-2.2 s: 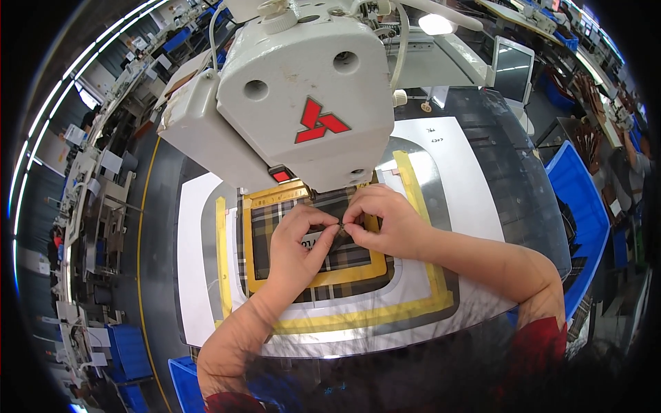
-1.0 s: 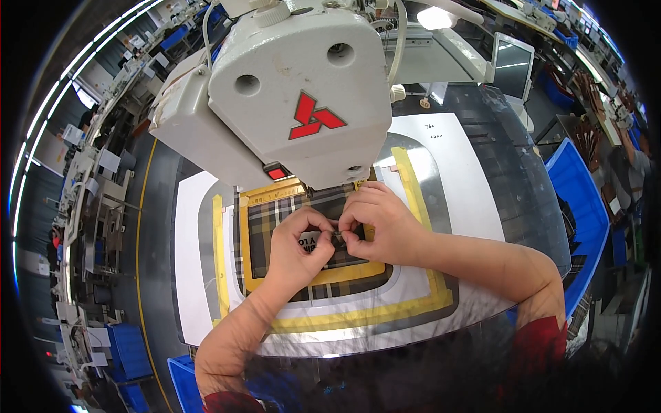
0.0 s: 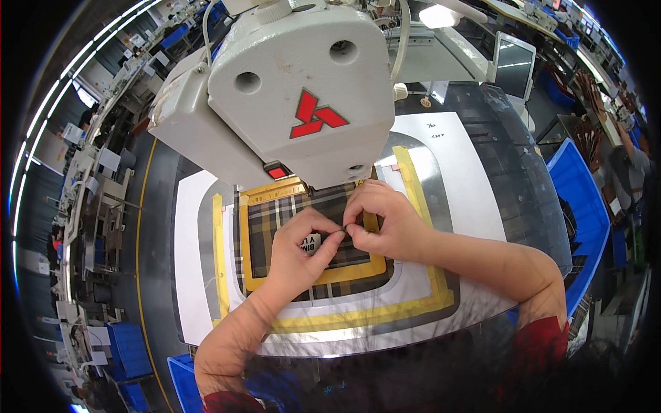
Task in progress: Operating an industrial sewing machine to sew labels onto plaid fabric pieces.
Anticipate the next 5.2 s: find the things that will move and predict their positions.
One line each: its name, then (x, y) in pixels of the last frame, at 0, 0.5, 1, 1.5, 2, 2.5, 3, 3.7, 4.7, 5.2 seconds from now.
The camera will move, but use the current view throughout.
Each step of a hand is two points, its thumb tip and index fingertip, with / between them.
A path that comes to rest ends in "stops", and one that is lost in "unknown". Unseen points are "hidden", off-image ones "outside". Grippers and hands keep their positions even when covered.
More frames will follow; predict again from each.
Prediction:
left hand: (339, 236)/(334, 232) (340, 237)/(336, 232) (335, 234)/(332, 229) (333, 232)/(331, 227) (333, 232)/(332, 226) (337, 235)/(335, 227) (333, 232)/(331, 228) (334, 234)/(332, 228) (343, 266)/(362, 260) (344, 259)/(353, 254)
right hand: (353, 232)/(354, 224) (354, 232)/(355, 225) (351, 228)/(355, 224) (350, 234)/(351, 229) (350, 231)/(349, 223) (351, 233)/(354, 226) (348, 233)/(352, 228) (348, 234)/(350, 228) (360, 226)/(364, 223) (379, 260)/(378, 255)

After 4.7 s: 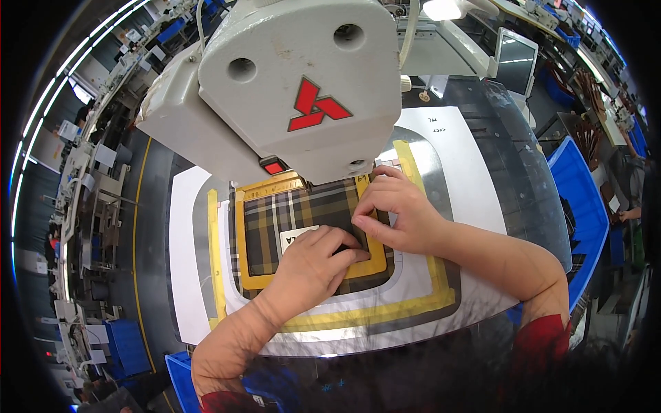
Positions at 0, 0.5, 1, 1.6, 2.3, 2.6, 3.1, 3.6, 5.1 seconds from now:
plaid fabric piece with white label: (305, 229) (302, 226) (302, 226) (301, 226) (301, 221) (298, 204) (288, 200) (293, 193) (400, 155)
left hand: (343, 263)/(363, 256) (344, 255)/(353, 250) (353, 237)/(356, 207) (351, 252)/(356, 233) (350, 275)/(352, 246) (349, 253)/(349, 223) (345, 225)/(336, 195) (343, 220)/(332, 192) (360, 243)/(359, 236)
right hand: (361, 221)/(365, 219) (380, 256)/(379, 251) (379, 275)/(373, 262) (376, 276)/(373, 260) (375, 259)/(369, 244) (382, 220)/(378, 216) (385, 180)/(382, 181) (389, 178)/(386, 175) (469, 180)/(469, 177)

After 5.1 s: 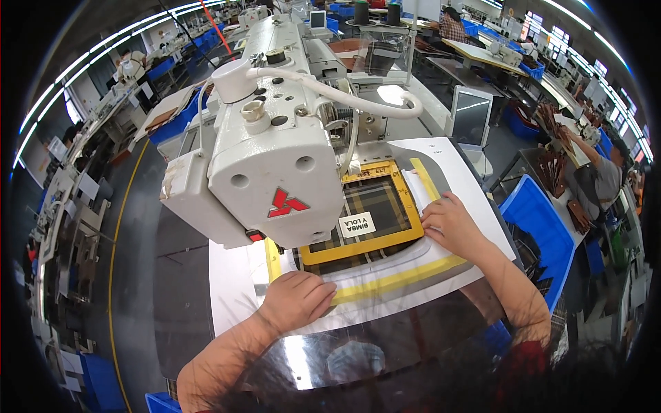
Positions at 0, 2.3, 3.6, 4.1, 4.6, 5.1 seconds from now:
translucent white strip: hidden (553, 317) (511, 294) (370, 305) (367, 266) (332, 242)
translucent white strip: hidden (553, 321) (517, 302) (372, 314) (381, 316) (381, 316)
left hand: (329, 293)/(328, 287) (340, 301)/(344, 295) (384, 318)/(392, 285) (337, 325)/(329, 315) (342, 308)/(335, 307) (332, 288)/(324, 277)
right hand: (426, 231)/(426, 229) (561, 319)/(560, 320) (527, 281)/(527, 277) (420, 282)/(423, 280) (381, 299)/(376, 270) (335, 241)/(346, 236)

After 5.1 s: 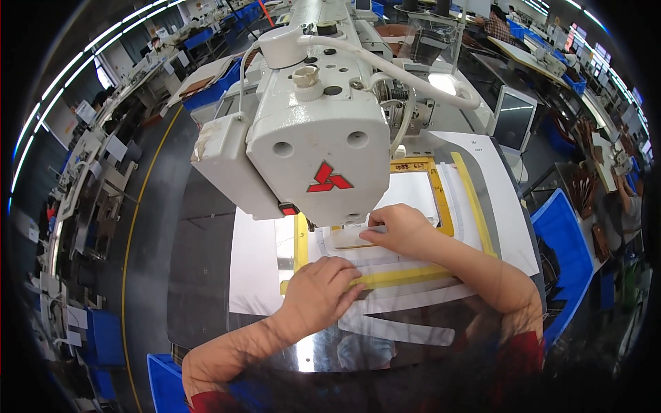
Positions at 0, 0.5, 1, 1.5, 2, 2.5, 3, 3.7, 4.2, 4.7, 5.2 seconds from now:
translucent white strip: (359, 236) (378, 225) (393, 225) stops
plain plaid fabric panel: hidden hidden hidden hidden (171, 359) (194, 342) (204, 346) (209, 305) (240, 286) (263, 277) (290, 275)
left hand: (353, 285)/(347, 273) (364, 274)/(358, 237) (359, 274)/(358, 238) (370, 286)/(375, 263) (366, 296)/(373, 281) (220, 348)/(212, 342) (185, 346)/(190, 346) (240, 291)/(236, 286) (261, 235)/(256, 224) (280, 206)/(279, 193) (284, 224)/(282, 197)
right hand: (363, 237)/(374, 232) (394, 226)/(408, 220) (425, 222)/(442, 221) (435, 202)/(442, 203) (411, 244)/(411, 228) (393, 322)/(387, 301) (377, 333)/(370, 321) (365, 332)/(363, 324) (327, 295)/(312, 288) (314, 287)/(297, 277) (363, 284)/(341, 269)

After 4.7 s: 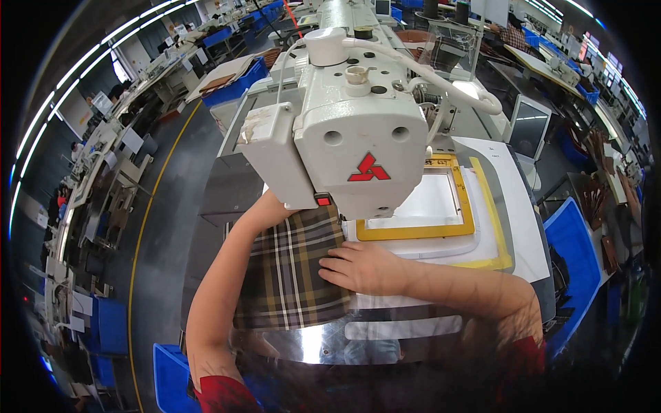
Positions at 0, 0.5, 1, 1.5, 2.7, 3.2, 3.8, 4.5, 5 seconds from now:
plain plaid fabric panel: (292, 266) (317, 266) (406, 236) (403, 235) (403, 211) (404, 213) (404, 214) (373, 254) (373, 254)
left hand: (310, 200)/(309, 188) (314, 218)/(312, 192) (334, 187)/(332, 174) (333, 195)/(331, 184) (364, 293)/(365, 257) (362, 292)/(365, 258) (357, 292)/(361, 268) (375, 331)/(395, 322) (385, 320)/(404, 311)
right hand: (342, 278)/(326, 268) (387, 277)/(367, 262) (478, 253)/(468, 245) (454, 184)/(456, 179) (443, 272)/(450, 259) (443, 275)/(454, 261) (441, 280)/(455, 268) (570, 235)/(569, 231) (560, 267)/(564, 265)

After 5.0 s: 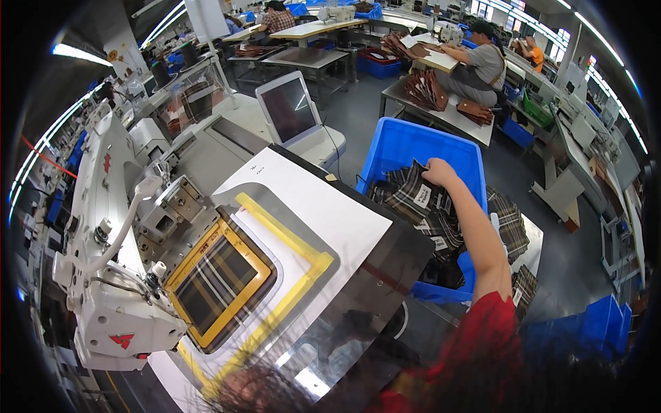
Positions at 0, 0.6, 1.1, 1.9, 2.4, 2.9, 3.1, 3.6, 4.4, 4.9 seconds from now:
plaid fabric piece with white label: (413, 193) (232, 229) (217, 275) (232, 273) (231, 274) (231, 273) (230, 272) (231, 267) (245, 302) (244, 312)
left hand: (286, 374)/(288, 360) (248, 382)/(244, 374) (189, 329)/(180, 314) (198, 326)/(191, 308) (197, 321)/(192, 309) (200, 322)/(195, 304) (198, 318)/(193, 300) (197, 312)/(191, 294) (194, 331)/(186, 319) (181, 332)/(173, 325)
right hand: (422, 176)/(426, 170) (266, 188)/(260, 184) (227, 261)/(228, 259) (229, 316)/(215, 304) (234, 331)/(216, 327) (233, 330)/(217, 326) (232, 326)/(217, 322) (230, 325)/(218, 321) (213, 318)/(199, 308) (209, 325)/(192, 316)

